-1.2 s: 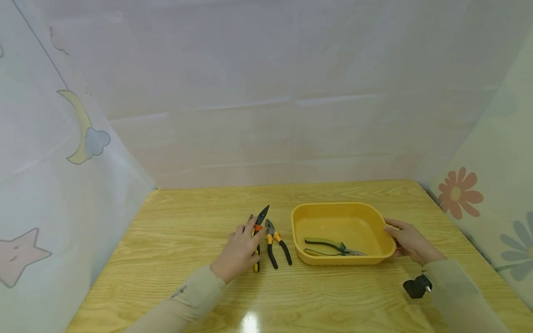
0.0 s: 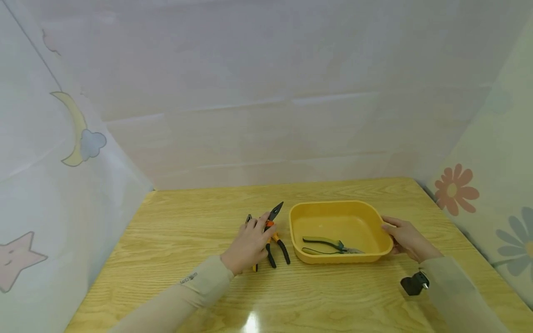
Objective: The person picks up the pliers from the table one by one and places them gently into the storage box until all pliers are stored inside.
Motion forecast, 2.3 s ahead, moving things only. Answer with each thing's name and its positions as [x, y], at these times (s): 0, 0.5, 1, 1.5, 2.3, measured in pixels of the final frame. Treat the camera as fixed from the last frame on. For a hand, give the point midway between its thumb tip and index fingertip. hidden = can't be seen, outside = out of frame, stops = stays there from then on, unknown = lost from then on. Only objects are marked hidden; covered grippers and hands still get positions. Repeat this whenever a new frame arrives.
red and black needle-nose pliers: [269, 224] [277, 225] [282, 223] [291, 221] [304, 218]
left hand: [277, 236] [286, 236] [290, 235] [299, 233] [311, 230]

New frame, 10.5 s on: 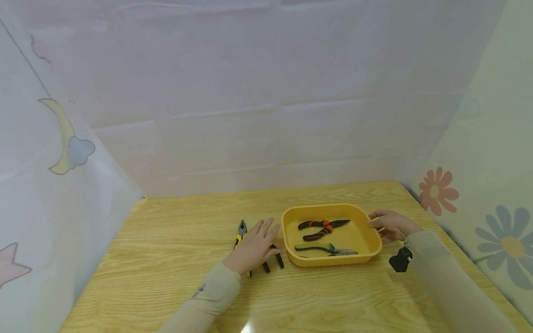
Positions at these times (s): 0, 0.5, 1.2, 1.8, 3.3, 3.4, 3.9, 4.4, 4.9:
left hand: [285, 239] [279, 241] [271, 244] [262, 246] [254, 249] [253, 248] [252, 246] [249, 245] [248, 243]

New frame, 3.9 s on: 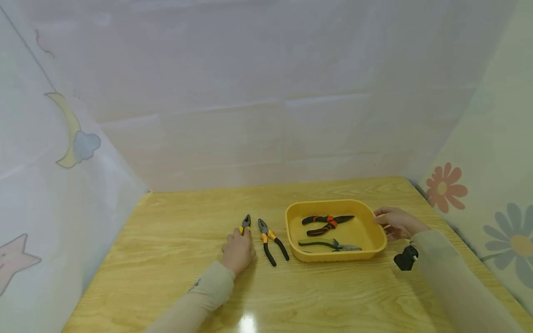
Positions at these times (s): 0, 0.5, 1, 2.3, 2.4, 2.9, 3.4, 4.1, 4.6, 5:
yellow and black combination pliers: [240, 236] [239, 235] [237, 233] [254, 220] [256, 219] [263, 218] [273, 217] [282, 218] [290, 219] [297, 218]
left hand: [255, 241] [253, 240] [251, 238] [268, 228] [270, 228] [277, 228] [285, 229] [295, 230] [301, 229] [307, 229]

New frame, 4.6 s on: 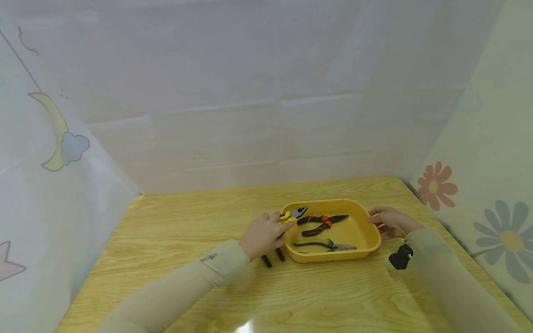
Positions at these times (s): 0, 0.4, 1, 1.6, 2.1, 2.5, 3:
yellow and black combination pliers: [285, 219] [292, 219] [301, 219] [313, 221] [318, 222] [323, 222] [322, 233]
left hand: [296, 230] [302, 229] [312, 230] [322, 233] [328, 236] [332, 237] [333, 242]

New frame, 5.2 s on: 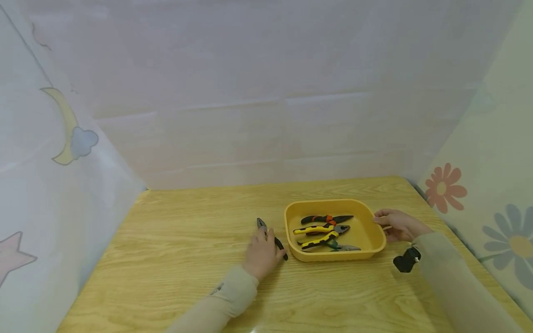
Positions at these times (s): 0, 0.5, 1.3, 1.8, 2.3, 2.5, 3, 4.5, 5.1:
orange and black combination pliers: [271, 240] [269, 239] [264, 239] [261, 237] [257, 227] [257, 224] [258, 218] [289, 221] [301, 222]
left hand: [283, 241] [286, 242] [279, 240] [276, 236] [272, 230] [273, 229] [272, 223] [303, 227] [313, 231]

